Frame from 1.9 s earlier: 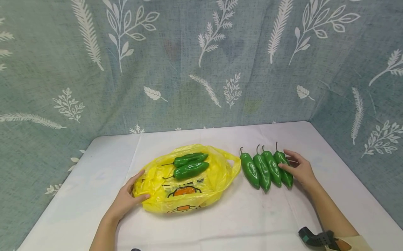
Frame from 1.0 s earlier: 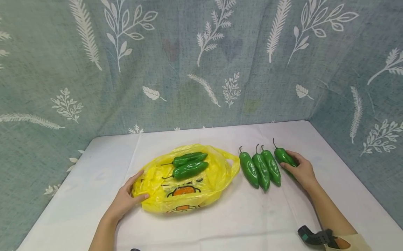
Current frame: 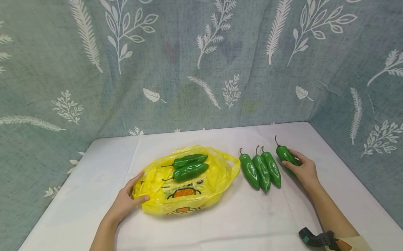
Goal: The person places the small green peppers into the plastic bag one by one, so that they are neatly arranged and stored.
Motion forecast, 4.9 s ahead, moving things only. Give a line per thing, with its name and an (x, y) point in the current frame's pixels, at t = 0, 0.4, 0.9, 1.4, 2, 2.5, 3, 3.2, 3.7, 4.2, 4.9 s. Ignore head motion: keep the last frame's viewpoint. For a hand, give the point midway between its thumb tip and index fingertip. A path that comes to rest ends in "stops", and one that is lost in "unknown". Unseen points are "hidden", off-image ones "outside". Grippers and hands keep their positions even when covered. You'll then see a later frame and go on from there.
green pepper: (289, 161) (288, 158) (285, 157) (276, 153) (261, 153) (248, 151) (238, 147) (234, 146) (223, 148) (207, 153) (194, 167)
right hand: (278, 155) (277, 153) (275, 150) (264, 148) (248, 150) (236, 149) (226, 145) (222, 145) (212, 148) (196, 155) (184, 168)

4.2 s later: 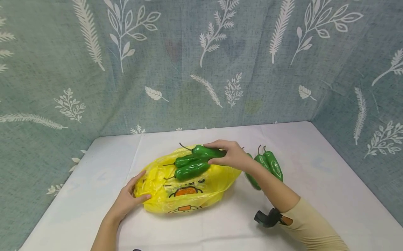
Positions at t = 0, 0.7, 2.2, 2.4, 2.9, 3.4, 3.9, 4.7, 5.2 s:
green pepper: (210, 153) (196, 167) (191, 180) stops
right hand: (199, 154) (186, 167) (182, 178) (182, 177) (183, 173) (188, 168) (194, 166) (212, 162) (227, 160)

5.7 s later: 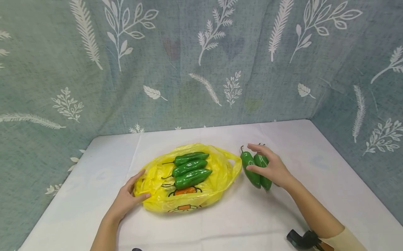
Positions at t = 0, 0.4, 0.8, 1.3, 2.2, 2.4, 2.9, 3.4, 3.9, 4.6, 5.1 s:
green pepper: (273, 165) (273, 165) (273, 165) (273, 165) (277, 158) (277, 158) (278, 156) (280, 153) (275, 149) (262, 151) (248, 153)
right hand: (240, 157) (252, 155) (256, 154) (260, 155) (268, 157) (268, 156) (270, 156) (272, 151) (266, 147) (252, 150) (237, 152)

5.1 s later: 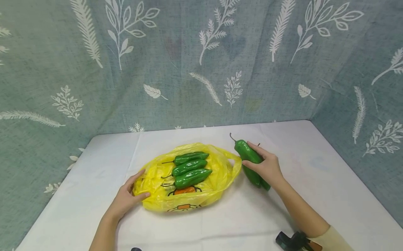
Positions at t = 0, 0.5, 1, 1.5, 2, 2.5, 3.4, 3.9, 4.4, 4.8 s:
green pepper: (248, 153) (231, 154) (216, 159) (204, 167) (192, 180) (191, 185) (191, 191) (192, 190) stops
right hand: (237, 152) (221, 155) (206, 160) (193, 169) (184, 181) (181, 187) (181, 189) (181, 184) (186, 179) (192, 174)

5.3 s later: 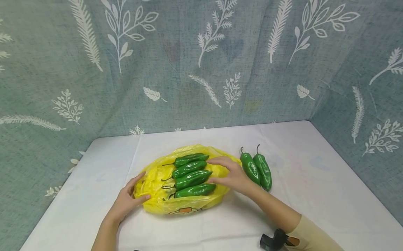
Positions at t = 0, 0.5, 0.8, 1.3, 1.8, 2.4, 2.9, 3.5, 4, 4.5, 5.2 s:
green pepper: (263, 172) (263, 172) (263, 172) (263, 172) (263, 172) (263, 172) (263, 172) (263, 172) (266, 164) (266, 161) (267, 156)
right hand: (200, 171) (210, 168) (214, 165) (226, 162) (240, 160) (248, 157) (251, 157) (253, 158) (256, 158) (257, 158) (257, 153)

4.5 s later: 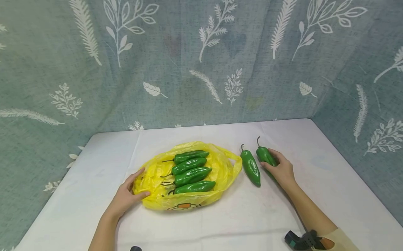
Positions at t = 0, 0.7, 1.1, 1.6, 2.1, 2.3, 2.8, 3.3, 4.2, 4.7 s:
green pepper: (268, 160) (269, 156) (266, 152) (255, 148) (244, 146) (239, 146) (228, 146) (217, 146) (197, 152) (188, 157)
right hand: (258, 156) (258, 151) (255, 147) (243, 144) (232, 142) (227, 142) (216, 142) (205, 144) (187, 151) (180, 155)

